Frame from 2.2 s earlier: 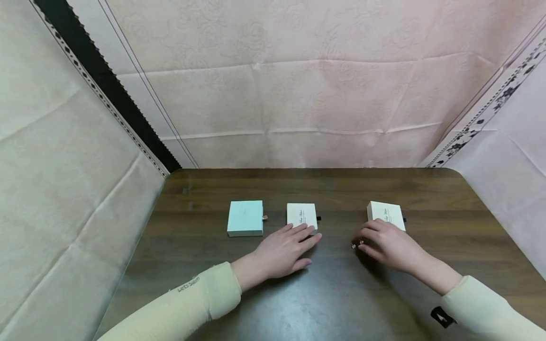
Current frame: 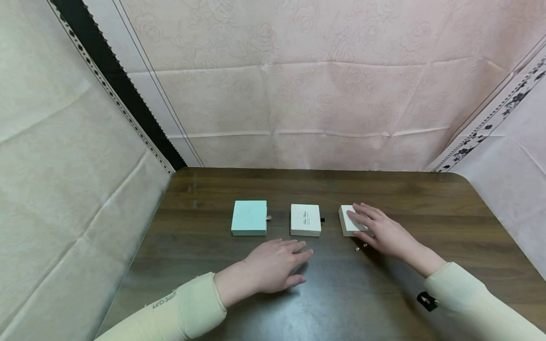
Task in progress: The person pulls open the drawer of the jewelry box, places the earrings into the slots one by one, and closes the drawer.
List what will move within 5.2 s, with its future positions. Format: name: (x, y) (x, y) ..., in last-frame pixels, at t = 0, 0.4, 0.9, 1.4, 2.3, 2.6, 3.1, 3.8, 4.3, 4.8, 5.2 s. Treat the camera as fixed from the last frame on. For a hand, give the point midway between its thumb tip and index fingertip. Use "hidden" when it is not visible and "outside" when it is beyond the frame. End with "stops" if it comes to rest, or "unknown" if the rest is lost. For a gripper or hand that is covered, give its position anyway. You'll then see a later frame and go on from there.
left hand: (307, 266) (314, 261) (333, 254) (350, 242) (364, 229) (363, 232) (360, 225) stops
right hand: (350, 225) (346, 225) (355, 220) (367, 222) (376, 222) (376, 222) (370, 220) (368, 222) (369, 222) (374, 223) (378, 223)

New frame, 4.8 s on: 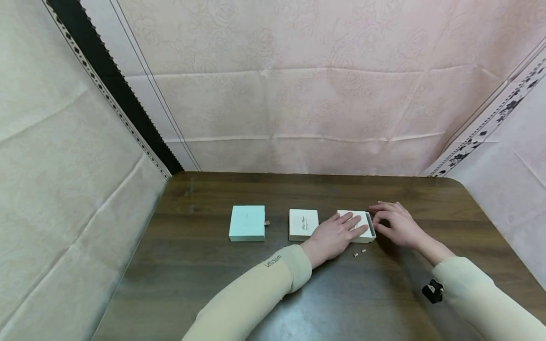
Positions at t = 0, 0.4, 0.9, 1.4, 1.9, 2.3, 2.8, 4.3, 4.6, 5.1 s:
small pearl stud earring: (363, 251) (363, 251) (363, 251) (363, 251) (363, 251) (363, 251) (363, 251) (364, 250) (369, 248) (375, 234)
right hand: (372, 228) (376, 227) (381, 227) (383, 226) (383, 234) (374, 242) (366, 248) (366, 252) (372, 249) (377, 238)

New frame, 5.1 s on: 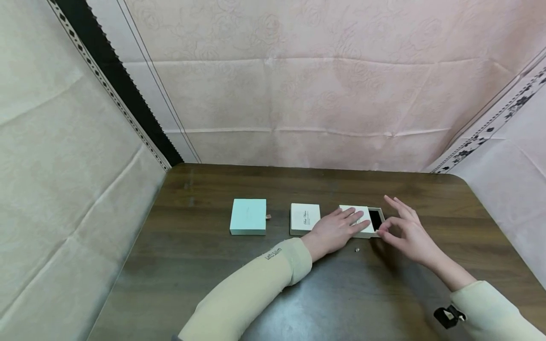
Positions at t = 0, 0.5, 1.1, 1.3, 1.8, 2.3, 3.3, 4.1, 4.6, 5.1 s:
small pearl stud earring: (377, 231) (378, 222) (377, 216) (378, 215) (374, 216) stops
right hand: (379, 235) (380, 225) (377, 217) (377, 216) (375, 217) stops

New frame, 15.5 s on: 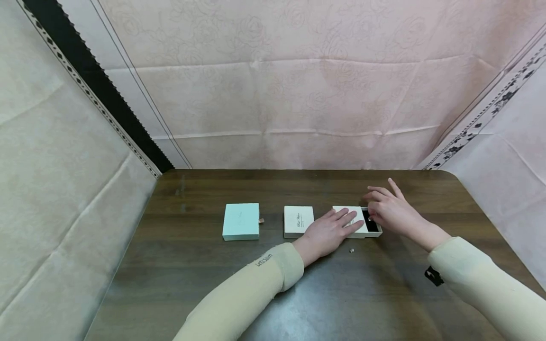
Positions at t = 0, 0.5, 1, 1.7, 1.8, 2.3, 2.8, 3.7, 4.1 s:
small pearl stud earring: (352, 250) (352, 250) (352, 250) (352, 250) (352, 250) (350, 251) (350, 250) (357, 248) (368, 236)
right hand: (370, 217) (372, 220) (367, 236) (356, 247) (355, 248) (353, 250) (352, 250) (360, 249) (370, 238)

